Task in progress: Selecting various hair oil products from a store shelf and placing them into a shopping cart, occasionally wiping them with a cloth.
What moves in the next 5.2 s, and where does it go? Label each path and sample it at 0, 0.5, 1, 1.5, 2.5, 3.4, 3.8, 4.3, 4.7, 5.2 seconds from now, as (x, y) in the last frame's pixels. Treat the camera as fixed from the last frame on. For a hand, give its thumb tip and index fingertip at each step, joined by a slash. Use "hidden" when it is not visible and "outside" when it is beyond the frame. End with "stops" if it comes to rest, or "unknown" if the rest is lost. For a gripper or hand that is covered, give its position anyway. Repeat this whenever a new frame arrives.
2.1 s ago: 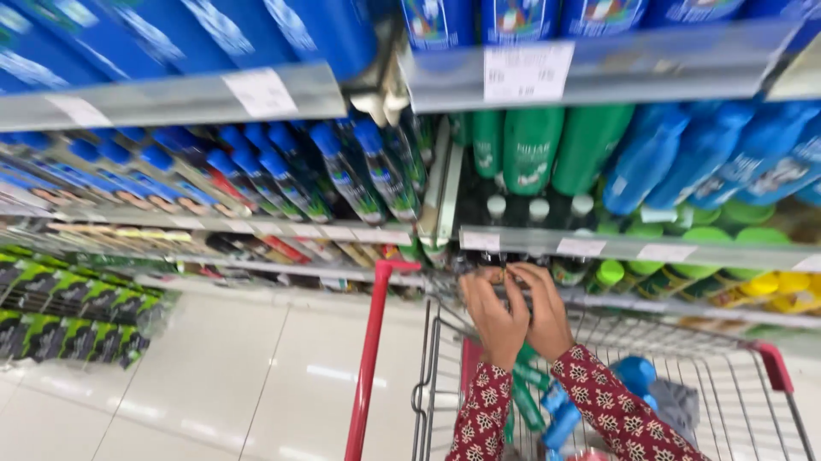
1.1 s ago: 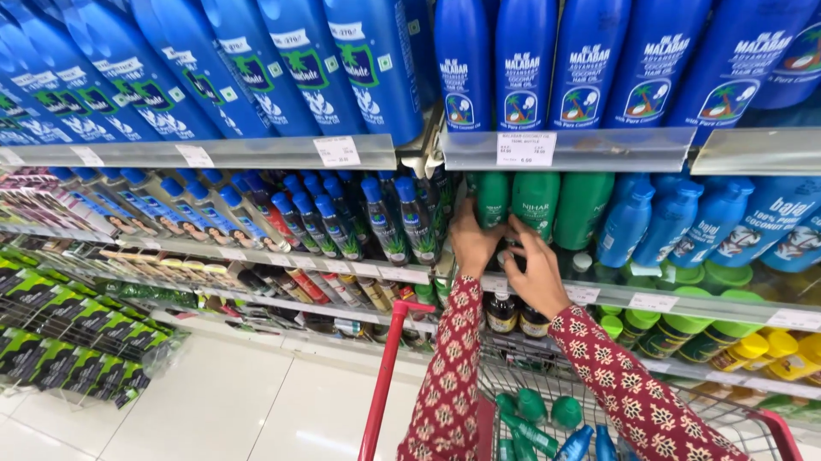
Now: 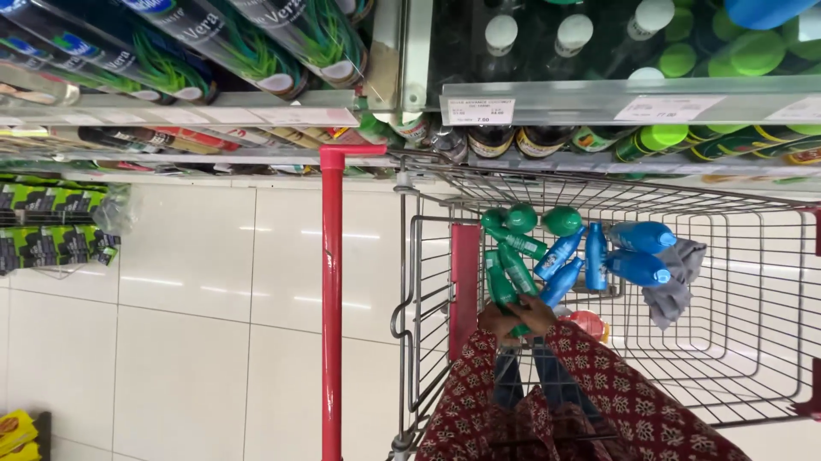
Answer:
large green oil bottle: hidden hidden hidden outside (587, 313) (530, 353) (520, 363) (526, 374) stops
left hand: (531, 318)/(521, 307) (520, 262)/(519, 249) outside outside (599, 329)/(565, 288) (541, 366)/(514, 331) (517, 373)/(502, 354) (541, 306)/(534, 291) (652, 195)/(645, 161) outside
right hand: (507, 305)/(514, 296) (538, 244)/(548, 213) (638, 35)/outside (582, 25)/outside (578, 326)/(593, 293) (522, 370)/(518, 336) (509, 384)/(506, 345) (557, 303)/(548, 283) (787, 166)/(785, 141) (757, 9)/outside

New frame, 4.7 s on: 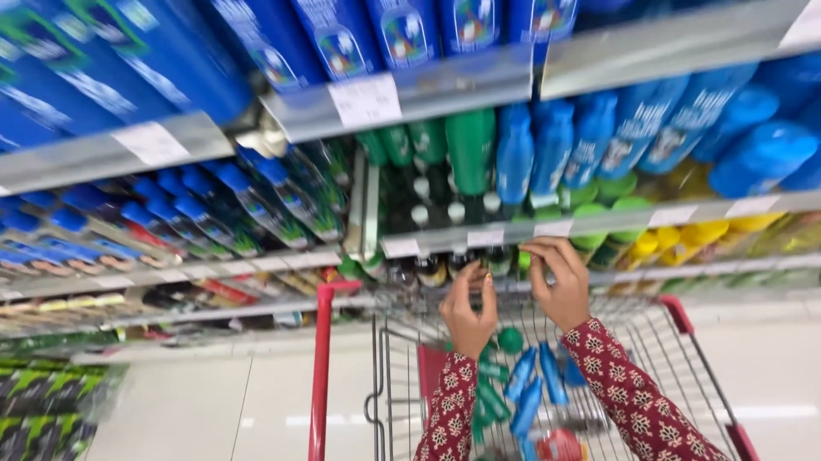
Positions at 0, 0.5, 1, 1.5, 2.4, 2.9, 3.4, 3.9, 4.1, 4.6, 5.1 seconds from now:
large green oil bottle: (471, 151) (464, 148) (460, 211) (516, 388) outside outside stops
light blue oil bottle: (514, 154) (514, 154) (514, 154) (514, 154) (514, 154) (514, 154) (525, 175) (524, 185) (539, 296) (545, 432) (558, 453)
left hand: (486, 278)/(478, 262) (465, 170)/(440, 143) (453, 219)/(432, 183) (524, 404)/(496, 359) outside (519, 398)/(515, 383) (530, 213)/(499, 187) (541, 201)/(505, 172) (546, 307)/(517, 271) outside/(533, 432) outside/(544, 457)
right hand: (536, 256)/(525, 245) (472, 200)/(479, 156) (449, 242)/(483, 173) (509, 416)/(513, 359) outside (521, 377)/(513, 352) (545, 220)/(552, 184) (525, 218)/(551, 170) (523, 317)/(543, 266) (537, 460)/(546, 430) outside/(564, 458)

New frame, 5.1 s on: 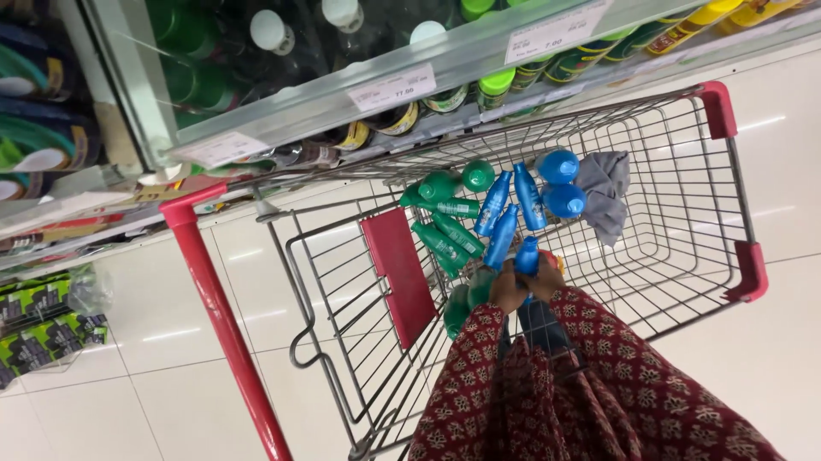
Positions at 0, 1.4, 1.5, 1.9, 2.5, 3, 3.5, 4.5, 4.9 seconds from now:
light blue oil bottle: (527, 256) (518, 228) (516, 226) (513, 236) (509, 243) hidden hidden (506, 277) (506, 277)
light blue oil bottle: (500, 239) (495, 227) (489, 225) (492, 235) (487, 243) hidden hidden (487, 247) (487, 247)
light blue oil bottle: outside outside outside outside outside outside outside (479, 148) (502, 231)
left hand: (526, 279)/(514, 258) (508, 240)/(486, 220) (502, 236)/(482, 217) (507, 246)/(495, 218) (499, 259)/(481, 228) (504, 230)/(479, 205) (511, 98)/(480, 57) (527, 135)/(422, 75) (517, 235)/(490, 214)
right hand: (515, 274)/(534, 253) (509, 242)/(523, 218) (509, 239)/(520, 209) (512, 250)/(508, 221) (512, 262)/(505, 233) (506, 231)/(506, 204) (550, 43)/outside (503, 131)/(547, 38) (507, 245)/(503, 206)

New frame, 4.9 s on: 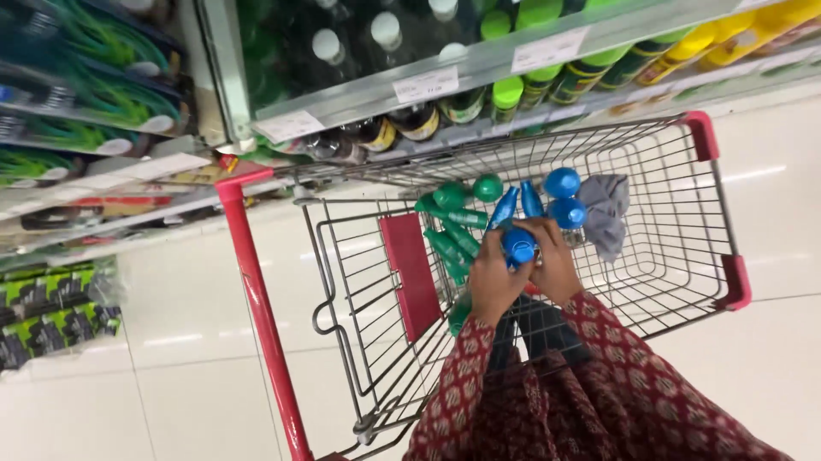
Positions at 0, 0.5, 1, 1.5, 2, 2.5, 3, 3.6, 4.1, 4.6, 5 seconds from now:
light blue oil bottle: (518, 246) (502, 261) hidden hidden hidden hidden hidden hidden hidden hidden (530, 243)
light blue oil bottle: outside outside outside outside outside (546, 234) (547, 259) (526, 263) (518, 263) (528, 265) hidden
left hand: (529, 254)/(504, 234) (504, 261)/(496, 247) (514, 230)/(507, 207) outside outside (563, 240)/(527, 201) (550, 269)/(535, 244) (523, 274)/(517, 254) (525, 280)/(517, 272) (524, 272)/(521, 261) (493, 286)/(489, 279)
right hand: (519, 263)/(517, 225) (506, 265)/(498, 244) (518, 219)/(514, 194) outside outside (543, 237)/(560, 199) (544, 273)/(552, 244) (522, 281)/(523, 253) (527, 283)/(522, 254) (529, 278)/(523, 245) (549, 292)/(548, 271)

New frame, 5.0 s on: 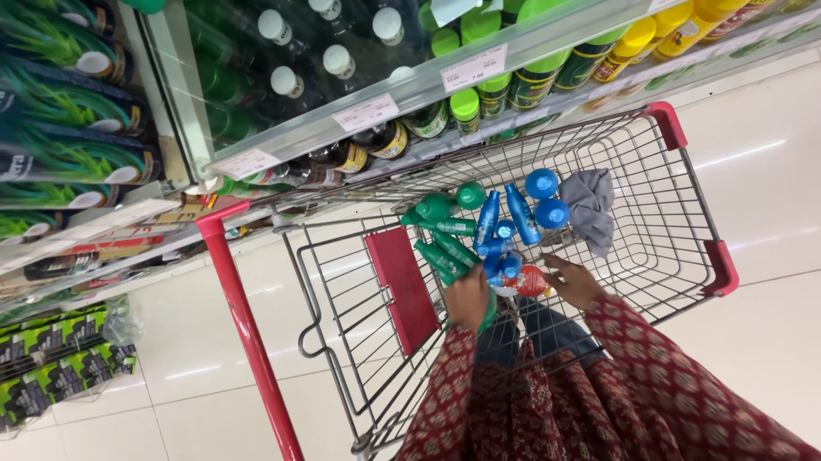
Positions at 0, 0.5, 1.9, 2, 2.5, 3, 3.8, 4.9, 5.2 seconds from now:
small blue oil jar: outside outside outside outside outside outside outside (704, 216) (642, 259)
wire shopping cart with red handle: (500, 256) (494, 284) (602, 276) (610, 273) (608, 265) (642, 241) stops
left hand: (485, 273)/(481, 266) (475, 366)/(461, 363) (552, 345)/(532, 335) (566, 344)/(546, 331) (594, 355)/(570, 337) (614, 310)/(602, 286) outside (699, 241)/(671, 199) (648, 269)/(623, 250)
right hand: (544, 276)/(542, 255) (603, 323)/(570, 307) (633, 296)/(634, 290) (645, 296)/(645, 293) (664, 282)/(667, 278) (651, 276)/(647, 272) outside (694, 252)/(711, 196) (643, 286)/(642, 249)

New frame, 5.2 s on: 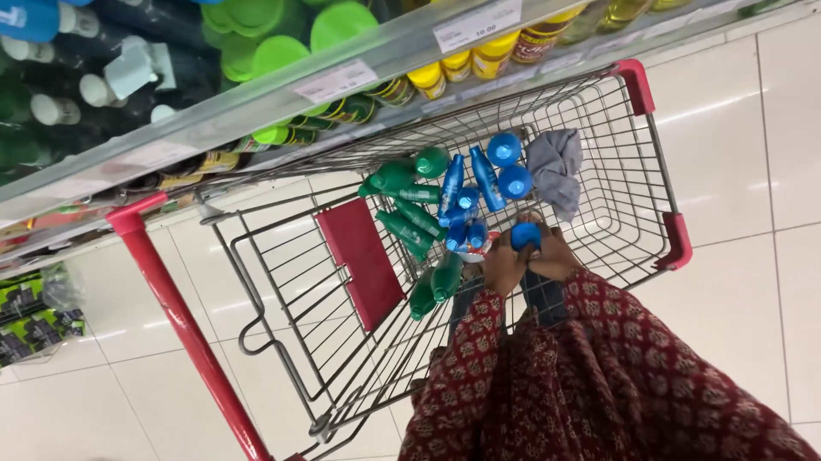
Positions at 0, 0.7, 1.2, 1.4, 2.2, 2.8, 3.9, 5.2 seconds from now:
small blue oil jar: (525, 237) (536, 257) stops
large blue oil jar: outside outside outside outside outside (552, 227) (586, 249) (586, 249)
left hand: (532, 246)/(513, 226) (524, 230)/(510, 214) (536, 79)/(540, 50) outside (724, 174)/outside (561, 227)/(533, 212) (718, 31)/outside (638, 237)/(595, 185)
right hand: (532, 260)/(537, 222) (537, 219)/(530, 194) (593, 46)/outside outside (661, 156)/outside (551, 252)/(582, 204) (744, 4)/outside (656, 214)/(682, 170)

